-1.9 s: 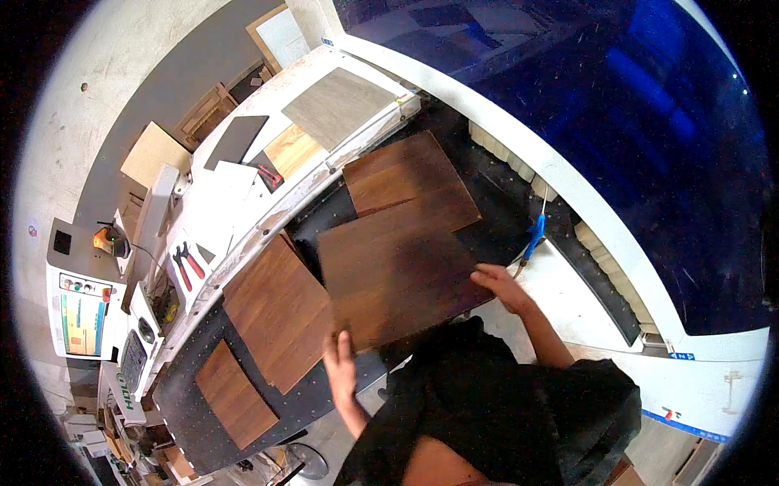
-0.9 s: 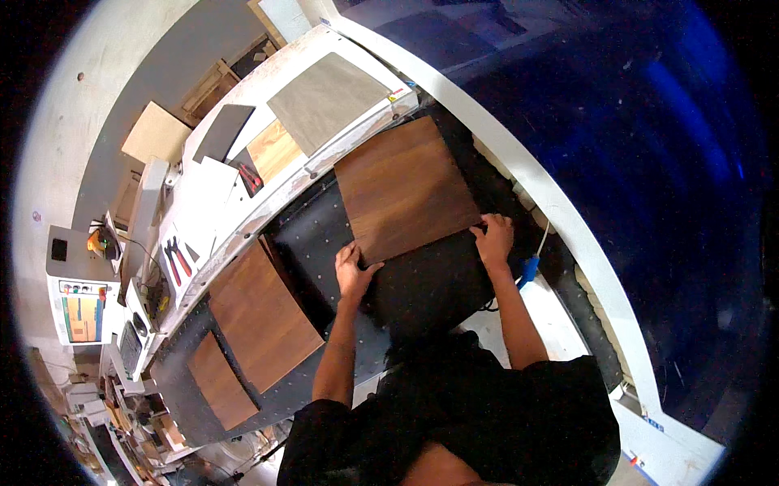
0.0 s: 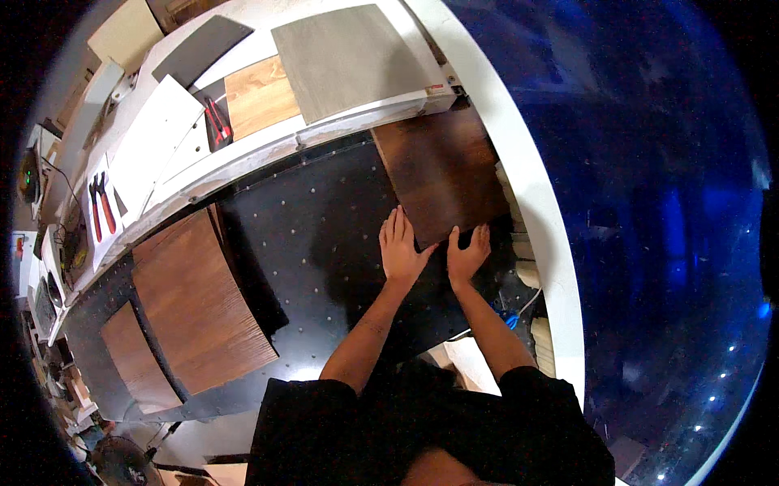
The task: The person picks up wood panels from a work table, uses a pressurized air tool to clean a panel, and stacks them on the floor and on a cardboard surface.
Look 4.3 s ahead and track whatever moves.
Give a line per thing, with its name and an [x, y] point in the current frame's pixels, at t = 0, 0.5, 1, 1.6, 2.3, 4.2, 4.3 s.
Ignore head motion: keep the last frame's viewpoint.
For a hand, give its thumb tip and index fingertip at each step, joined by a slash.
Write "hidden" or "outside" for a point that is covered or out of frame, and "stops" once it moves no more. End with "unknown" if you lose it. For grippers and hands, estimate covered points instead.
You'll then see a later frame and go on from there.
dark brown wood panel: [441, 174] [437, 171] [435, 171] [439, 176] [446, 192] stops
left hand: [432, 244]/[406, 214] [432, 244]/[406, 214] [432, 243]/[406, 215] [424, 235]/[403, 204] [363, 279]/[359, 262] [265, 398]/[256, 388] [266, 398]/[258, 388]
right hand: [455, 228]/[479, 221] [452, 227]/[479, 223] [453, 227]/[477, 224] [442, 332]/[438, 324] [523, 462]/[523, 458] [391, 436]/[388, 437] [389, 437]/[387, 437]

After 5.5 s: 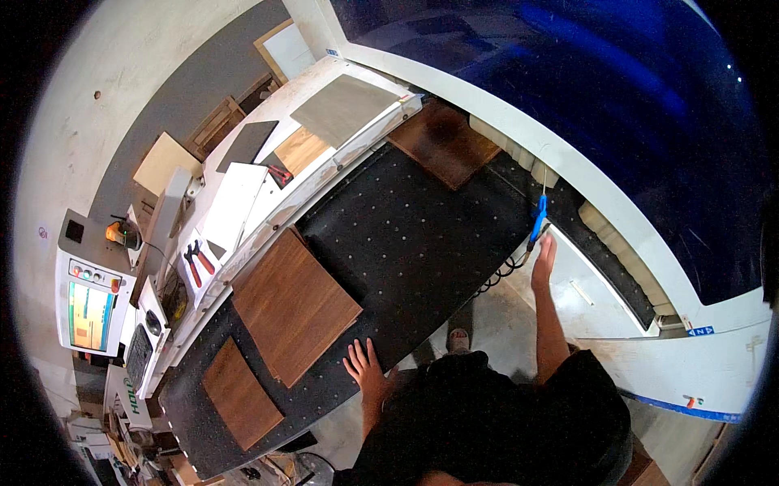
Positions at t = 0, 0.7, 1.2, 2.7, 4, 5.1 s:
dark brown wood panel: [295, 304] [295, 304] [297, 304] [232, 232] [228, 237] [231, 230]
blue air blow gun: [539, 219] [505, 275] [540, 290] [402, 369] [228, 257] [285, 302]
left hand: [398, 366]/[368, 339] [398, 369]/[372, 339] [335, 346]/[323, 322] [203, 215]/[186, 209] [194, 217]/[187, 219] [194, 212]/[186, 211]
right hand: [547, 238]/[543, 233] [521, 271]/[496, 287] [559, 281]/[531, 291] [437, 351]/[420, 359] [239, 221]/[260, 251] [286, 270]/[311, 295]

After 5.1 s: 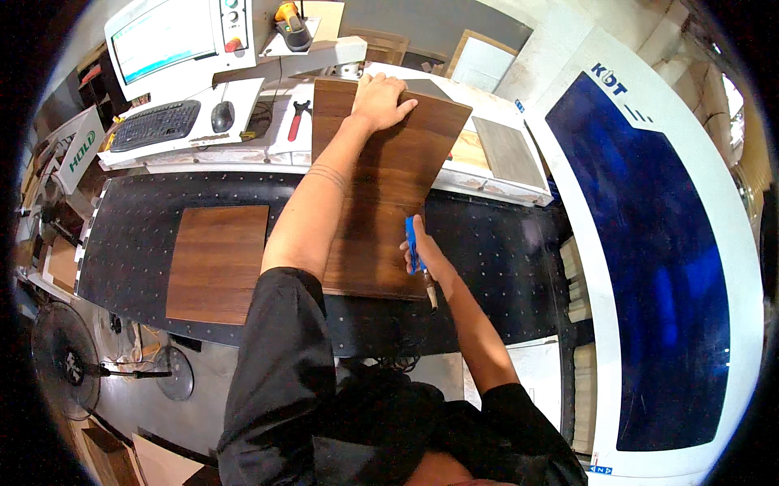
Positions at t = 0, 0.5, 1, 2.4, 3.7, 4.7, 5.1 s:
dark brown wood panel: [389, 140] [389, 140] [384, 140] [383, 139] [378, 229] [357, 234] [357, 238]
blue air blow gun: [411, 241] [414, 201] [434, 186] [418, 260] [528, 360] [564, 326] [559, 329]
left hand: [415, 102]/[400, 90] [415, 94]/[401, 91] [409, 94]/[397, 92] [412, 89]/[397, 91] [348, 282]/[357, 263] [352, 295]/[355, 266] [357, 300]/[358, 270]
right hand: [416, 217]/[404, 250] [428, 188]/[402, 210] [448, 181]/[416, 195] [436, 255]/[400, 263] [547, 360]/[517, 351] [578, 326]/[559, 320] [563, 332]/[565, 331]

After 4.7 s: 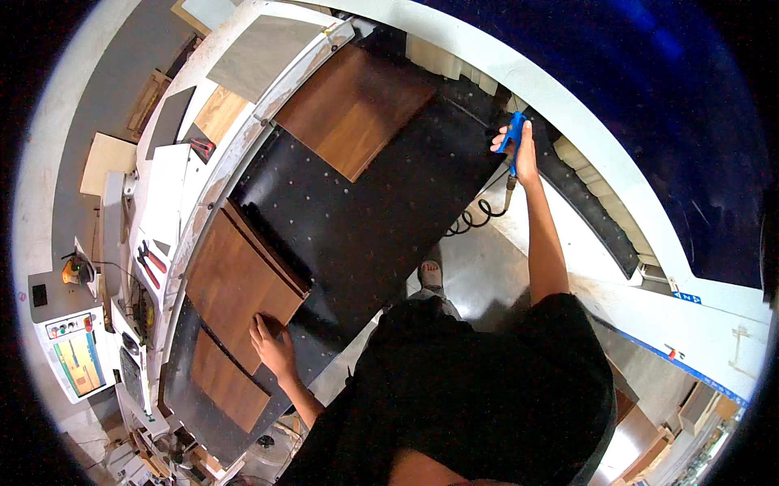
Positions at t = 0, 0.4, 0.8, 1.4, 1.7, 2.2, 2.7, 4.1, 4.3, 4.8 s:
dark brown wood panel: [355, 109] [355, 109] [363, 103] [347, 137] [342, 155] [343, 147] [370, 159] [370, 168] stops
dark brown wood panel: [240, 287] [241, 290] [239, 279] [240, 290] [238, 290] [238, 290] [238, 290] [270, 295] [246, 339] [227, 385]
blue air blow gun: [515, 131] [505, 150] stops
left hand: [281, 330]/[257, 316] [285, 331]/[261, 317] [288, 322]/[262, 309] [287, 341]/[265, 320] [278, 289]/[273, 278] [322, 217]/[297, 207] [379, 253]/[358, 239] [294, 354]/[290, 343] [255, 392]/[254, 385] [237, 427]/[242, 422]
right hand: [530, 121]/[501, 130] [510, 154]/[514, 147] [437, 97]/[451, 85] [430, 169]/[434, 154] [420, 216]/[430, 193] [418, 192]/[430, 175] [452, 179]/[467, 163] [313, 300]/[320, 279] [300, 334]/[294, 323] [337, 319]/[338, 307]

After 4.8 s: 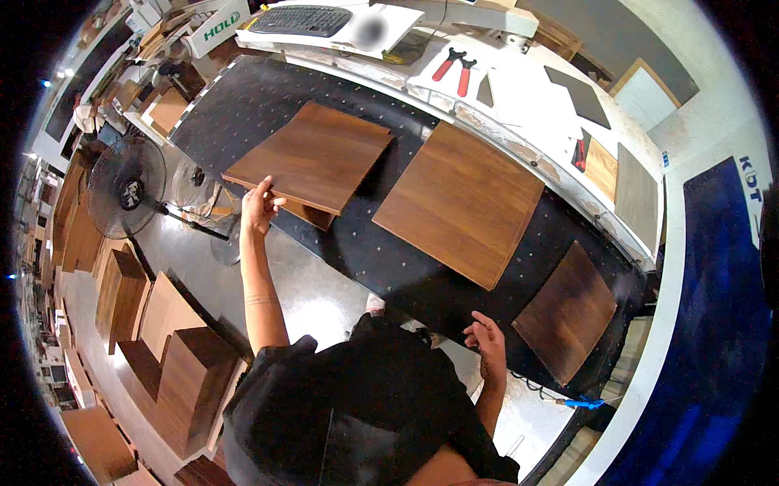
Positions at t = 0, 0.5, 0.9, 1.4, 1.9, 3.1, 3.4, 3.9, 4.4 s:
dark brown wood panel: [460, 204] [460, 204] [462, 202] [474, 230] [482, 282] [561, 315] [576, 310] [611, 298] [615, 299]
left hand: [269, 178]/[275, 184] [352, 189]/[347, 184] [430, 178]/[411, 152] [430, 226]/[425, 199] [401, 283]/[410, 267] [504, 330]/[519, 297] [525, 323]/[539, 293] [571, 320]/[581, 294] [583, 330]/[589, 305]
right hand: [474, 322]/[472, 313] [491, 326]/[488, 320] [470, 330]/[469, 323] [493, 304]/[499, 302] [493, 364]/[501, 355] [531, 361]/[541, 373] [553, 351]/[565, 366] [584, 328]/[596, 341] [596, 332]/[604, 346]

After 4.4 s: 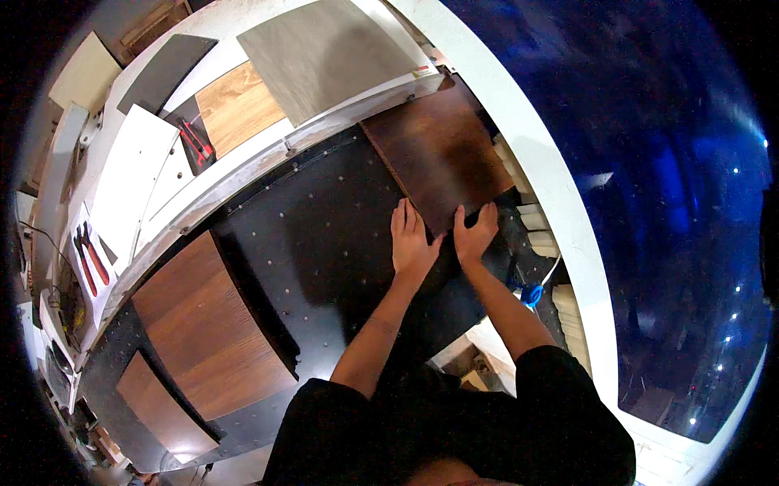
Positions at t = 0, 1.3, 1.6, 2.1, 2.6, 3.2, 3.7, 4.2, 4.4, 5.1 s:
left hand: [440, 233]/[416, 205] [425, 241]/[412, 214] [380, 325]/[381, 311] [366, 337]/[367, 330] [346, 312]/[342, 304] [357, 312]/[351, 297] [367, 342]/[362, 328] [444, 374]/[443, 363] [481, 384]/[481, 373] [472, 354]/[471, 344]
right hand: [460, 207]/[487, 202] [488, 197]/[497, 189] [415, 347]/[420, 322] [386, 367]/[397, 335] [456, 368]/[462, 355] [583, 443]/[581, 442] [583, 440]/[579, 438] [456, 384]/[448, 380] [439, 369]/[440, 363] [457, 385]/[470, 367]

